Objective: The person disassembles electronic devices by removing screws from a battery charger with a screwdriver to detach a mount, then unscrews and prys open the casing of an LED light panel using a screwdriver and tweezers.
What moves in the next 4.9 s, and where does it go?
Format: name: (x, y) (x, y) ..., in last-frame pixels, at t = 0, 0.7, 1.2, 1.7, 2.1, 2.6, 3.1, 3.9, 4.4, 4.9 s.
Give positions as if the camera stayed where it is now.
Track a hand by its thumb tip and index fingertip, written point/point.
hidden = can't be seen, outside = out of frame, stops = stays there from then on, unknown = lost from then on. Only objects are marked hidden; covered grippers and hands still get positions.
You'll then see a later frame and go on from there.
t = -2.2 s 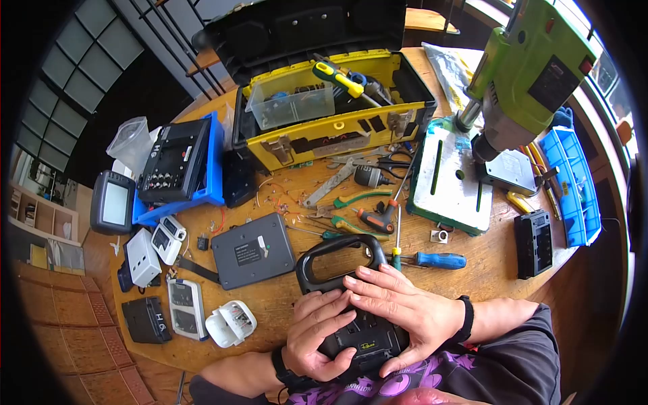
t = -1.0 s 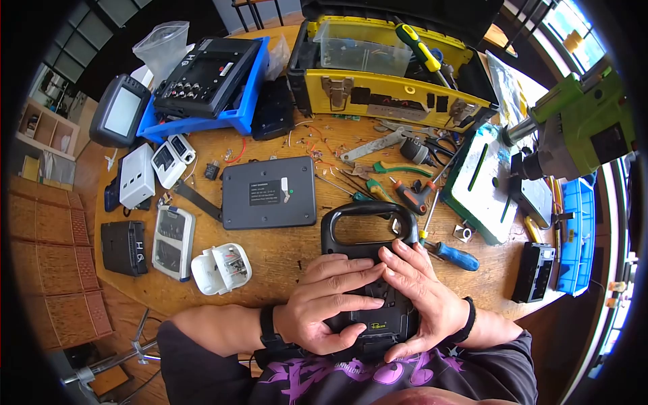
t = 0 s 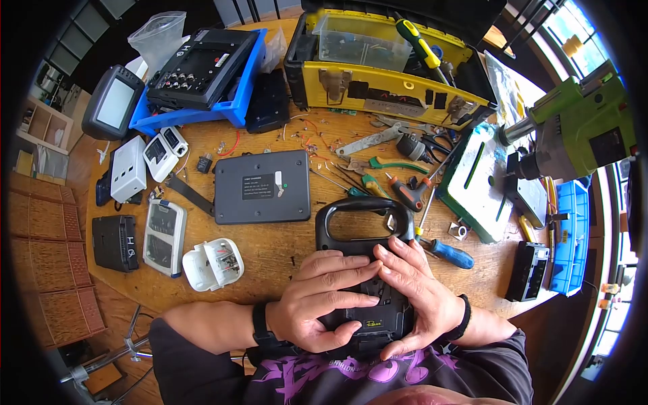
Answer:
left hand: (355, 320)/(370, 300) (357, 320)/(372, 299) (357, 320)/(371, 299) (357, 320)/(372, 299) (357, 320)/(372, 299) (357, 319)/(371, 299) (355, 319)/(370, 299) (348, 321)/(367, 305) (346, 326)/(364, 313) (348, 320)/(353, 286)

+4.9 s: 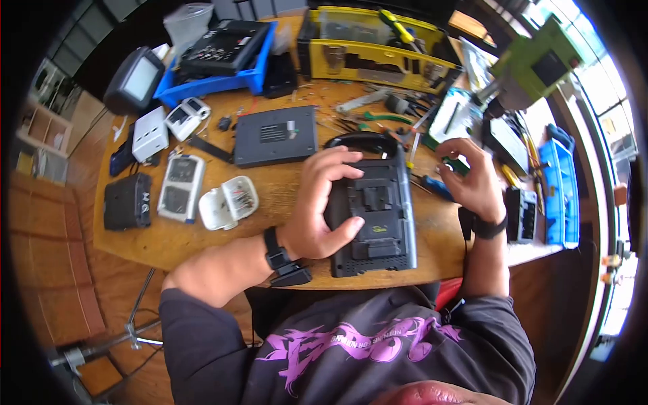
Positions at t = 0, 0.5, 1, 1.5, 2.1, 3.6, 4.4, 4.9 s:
green and yellow screwdriver: (409, 169) (409, 169) (409, 169) (404, 183) (459, 127) (435, 138) (431, 141) (434, 147)
right hand: (449, 167)/(446, 153) (455, 200)/(457, 183) (462, 194)/(461, 178) (429, 199)/(422, 181) (467, 148)/(465, 119) (436, 141)/(427, 106) (418, 135)/(414, 108) (431, 143)/(420, 118)

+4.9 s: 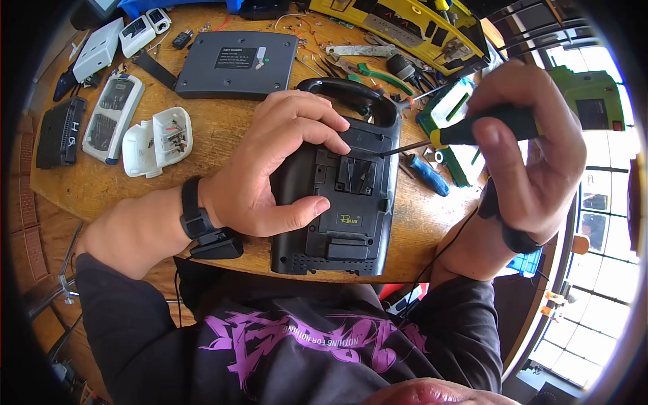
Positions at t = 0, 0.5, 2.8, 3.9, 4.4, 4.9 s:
green and yellow screwdriver: (456, 134) (462, 127) (461, 124) (490, 145) hidden hidden
right hand: (483, 130)/(477, 89) (493, 115)/(478, 70) (494, 112)/(478, 79) (472, 118)/(494, 100) unknown

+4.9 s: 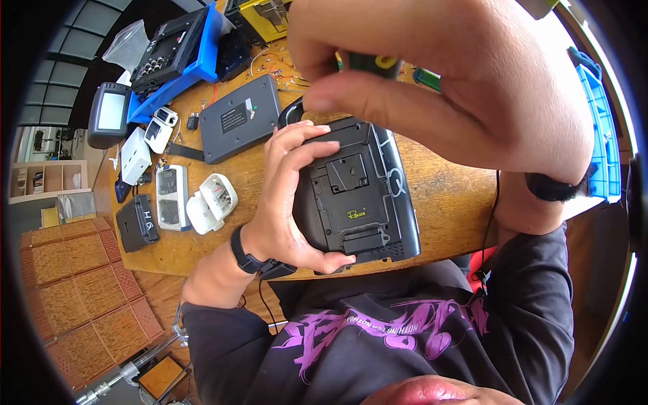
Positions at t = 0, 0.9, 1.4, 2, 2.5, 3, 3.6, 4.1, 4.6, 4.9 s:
green and yellow screwdriver: hidden hidden hidden (301, 114) (309, 108) (321, 139) (302, 127) (317, 118) (315, 116) (356, 89)

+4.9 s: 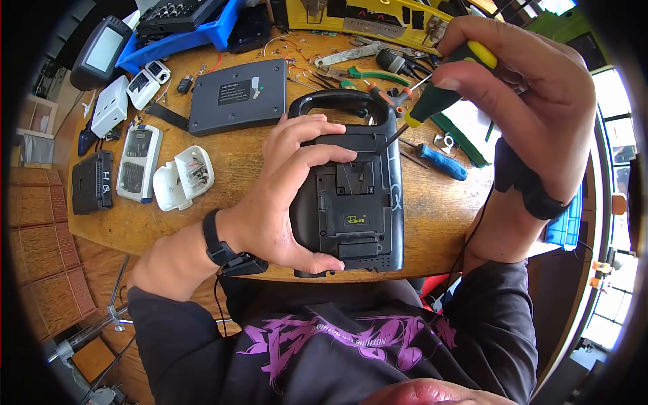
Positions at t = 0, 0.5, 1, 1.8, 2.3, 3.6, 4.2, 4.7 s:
green and yellow screwdriver: (428, 104) (423, 130) (425, 129) (424, 115) (427, 66) (437, 82) (449, 84) (477, 88)
right hand: (450, 81)/(451, 44) (438, 112)/(456, 88) (446, 92)/(453, 78) (440, 77)/(451, 63) (435, 43)/(449, 33) (429, 41)/(469, 59) (464, 52)/(463, 39) (495, 67)/(487, 44)

